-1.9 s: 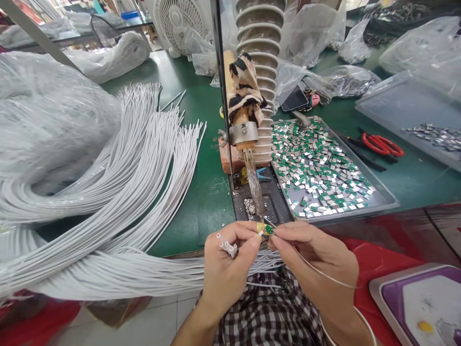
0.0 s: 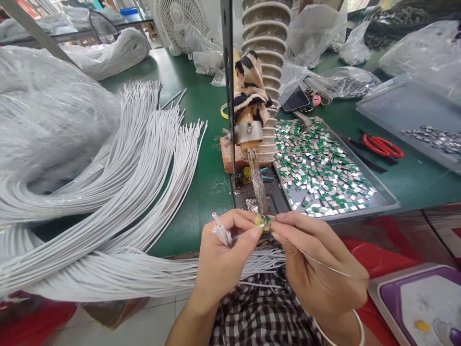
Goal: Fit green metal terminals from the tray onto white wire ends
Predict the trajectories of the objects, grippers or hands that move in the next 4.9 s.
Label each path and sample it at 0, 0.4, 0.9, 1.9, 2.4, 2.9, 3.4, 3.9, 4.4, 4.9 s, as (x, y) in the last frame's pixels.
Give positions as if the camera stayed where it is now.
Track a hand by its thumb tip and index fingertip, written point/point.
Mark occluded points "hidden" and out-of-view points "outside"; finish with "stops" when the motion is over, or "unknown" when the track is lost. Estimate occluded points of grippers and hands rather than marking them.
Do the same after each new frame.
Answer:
small bunch of white wires: (222, 233) (226, 237) (216, 257) (245, 264) (222, 256) (228, 244) (232, 245) (227, 242) (223, 245) (234, 238)
thin solder wire: (323, 264) (330, 258) (352, 254) (329, 272) (324, 213) (354, 212) (333, 246) (327, 256) (327, 258) (324, 249)
green metal terminal: hidden hidden hidden hidden hidden (297, 204) (271, 227) stops
left hand: (256, 227)/(257, 238) (259, 233)/(257, 243) (244, 242)/(259, 248) (267, 252)/(265, 266) (256, 253)/(260, 259) (252, 234)/(260, 241) (261, 234)/(268, 245) (256, 231)/(263, 243) (255, 231)/(263, 244) (263, 235)/(266, 250)
right hand: (282, 234)/(269, 226) (290, 238)/(280, 224) (298, 248)/(307, 254) (277, 256)/(264, 259) (306, 207)/(299, 208) (301, 198)/(302, 200) (272, 233)/(276, 236) (287, 233)/(279, 232) (284, 239)/(276, 236) (286, 233)/(271, 223)

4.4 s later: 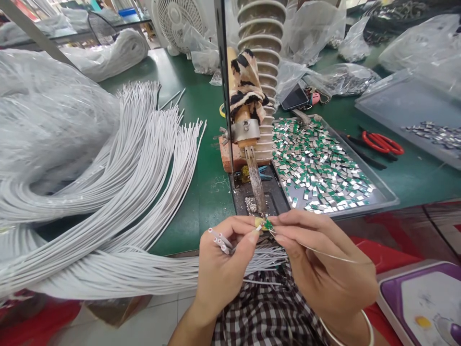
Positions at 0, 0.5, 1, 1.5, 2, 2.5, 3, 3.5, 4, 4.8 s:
small bunch of white wires: (222, 242) (234, 235) (222, 230) (238, 246) (258, 263) (240, 257) (239, 249) (239, 245) (233, 244) (225, 239)
thin solder wire: (324, 254) (322, 245) (329, 263) (331, 252) (333, 281) (332, 262) (331, 196) (332, 181) (324, 244) (322, 254)
left hand: (254, 229)/(262, 241) (262, 233)/(265, 247) (257, 225)/(260, 237) (264, 239)/(269, 252) (284, 264)/(279, 281) (268, 251)/(268, 257) (266, 247)/(272, 249) (261, 237)/(271, 240) (260, 230)/(269, 242) (255, 223)/(265, 235)
right hand: (283, 235)/(274, 233) (285, 230)/(270, 220) (281, 230)/(269, 226) (284, 229)/(275, 224) (270, 260)/(264, 263) (276, 250)/(271, 258) (292, 203)/(290, 200) (302, 187)/(301, 193) (277, 224)/(272, 228) (282, 229)/(273, 227)

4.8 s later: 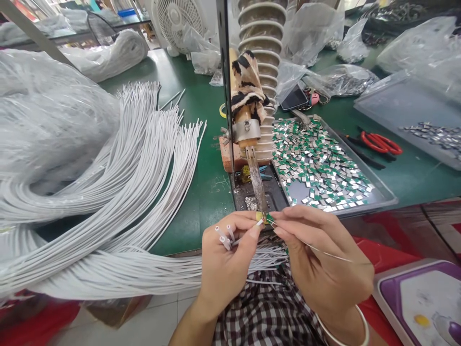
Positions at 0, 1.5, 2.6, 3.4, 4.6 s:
small bunch of white wires: (226, 238) (223, 228) (228, 270) (264, 285) (244, 263)
thin solder wire: (323, 253) (327, 259) (313, 305) (339, 278) (326, 267)
left hand: (256, 222)/(265, 234) (258, 225)/(261, 239) (206, 243)/(248, 263) (272, 273)/(276, 297) (258, 248)/(263, 276)
right hand: (283, 228)/(274, 226) (281, 228)/(270, 223) (255, 285)/(257, 275) (281, 272)/(280, 271) (277, 255)/(272, 266)

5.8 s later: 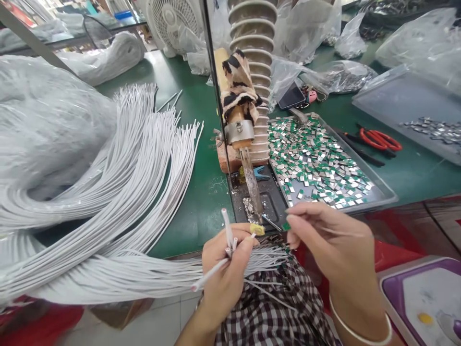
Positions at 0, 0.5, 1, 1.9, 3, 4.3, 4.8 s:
small bunch of white wires: (229, 250) (231, 252) (231, 240) (235, 238) (236, 247) (229, 276) (227, 270)
thin solder wire: (337, 234) (324, 263) (320, 255) (318, 236) (325, 249) (326, 244) (323, 252)
green metal terminal: (286, 226) (265, 230) (266, 222) (263, 225) (266, 234) hidden hidden
left hand: (246, 234)/(255, 249) (250, 236)/(263, 252) (249, 229)/(259, 247) (252, 234)/(255, 254) (259, 243)/(259, 258) (257, 267)/(261, 269) (252, 257)/(254, 261)
right hand: (287, 216)/(286, 217) (274, 238)/(270, 230) (280, 233)/(268, 233) (279, 228)/(263, 224) (290, 238)/(277, 228) (281, 243)/(279, 262) (313, 194)/(303, 195)

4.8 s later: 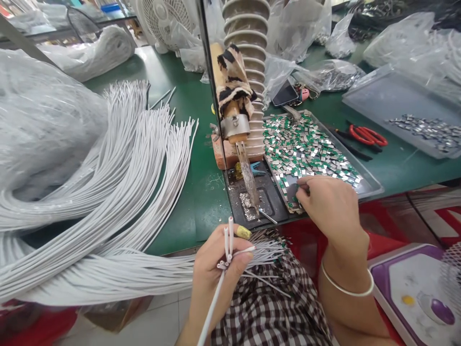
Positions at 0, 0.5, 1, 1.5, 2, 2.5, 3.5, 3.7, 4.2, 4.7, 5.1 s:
small bunch of white wires: (225, 261) (233, 249) (229, 241) (223, 235) (233, 242) (223, 231) (248, 263) (242, 260) (235, 256) (231, 252) (231, 247)
thin solder wire: (317, 240) (313, 247) (322, 233) (312, 239) (306, 231) (314, 240) (325, 261) (320, 265) (320, 235) (318, 237) (317, 238)
green metal terminal: hidden (265, 229) (265, 223) (262, 213) (261, 222) (258, 212) hidden hidden hidden hidden hidden
left hand: (250, 248)/(252, 252) (254, 234)/(263, 249) (250, 228)/(257, 243) (247, 220)/(256, 235) (255, 230)/(260, 244) (249, 221)/(255, 230) (264, 255)/(280, 251) (266, 253)/(275, 258) (263, 244)/(266, 256) (259, 239)/(267, 241) (252, 228)/(260, 243)
right hand: (307, 188)/(297, 189) (269, 227)/(263, 229) (282, 222)/(270, 217) (272, 226)/(264, 221) (269, 220)/(262, 227) (272, 221)/(266, 216) (285, 251)/(271, 250) (276, 251)/(263, 247) (272, 240)/(263, 249) (287, 181)/(287, 187) (278, 211)/(274, 208)

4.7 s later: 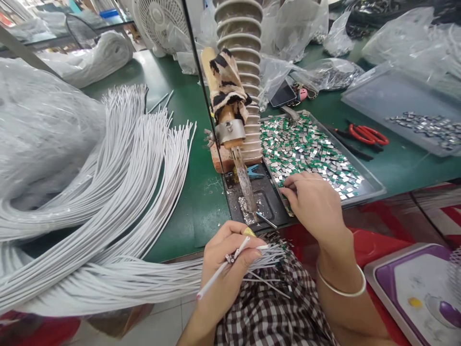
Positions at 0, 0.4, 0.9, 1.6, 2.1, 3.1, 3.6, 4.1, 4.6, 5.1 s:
small bunch of white wires: (230, 259) (230, 253) (230, 252) (221, 244) (228, 247) (229, 251) (244, 271) (231, 258) (230, 250) (226, 247)
thin solder wire: (318, 243) (317, 245) (316, 246) (311, 243) (303, 234) (320, 251) (329, 261) (323, 252) (318, 244) (313, 237)
green metal terminal: hidden (273, 217) (264, 228) (259, 220) (258, 223) (261, 228) hidden hidden hidden hidden
green metal terminal: hidden hidden hidden hidden hidden hidden hidden hidden (284, 201) (261, 221)
left hand: (258, 244)/(266, 246) (250, 234)/(259, 248) (251, 234)/(261, 250) (244, 227)/(253, 244) (252, 233)/(255, 250) (256, 239)/(259, 253) (265, 254)/(273, 262) (255, 241)/(268, 245) (249, 230)/(257, 241) (250, 228)/(257, 241)
right hand: (287, 183)/(287, 189) (277, 215)/(273, 212) (270, 231)/(262, 228) (271, 228)/(263, 226) (270, 224)/(259, 226) unknown

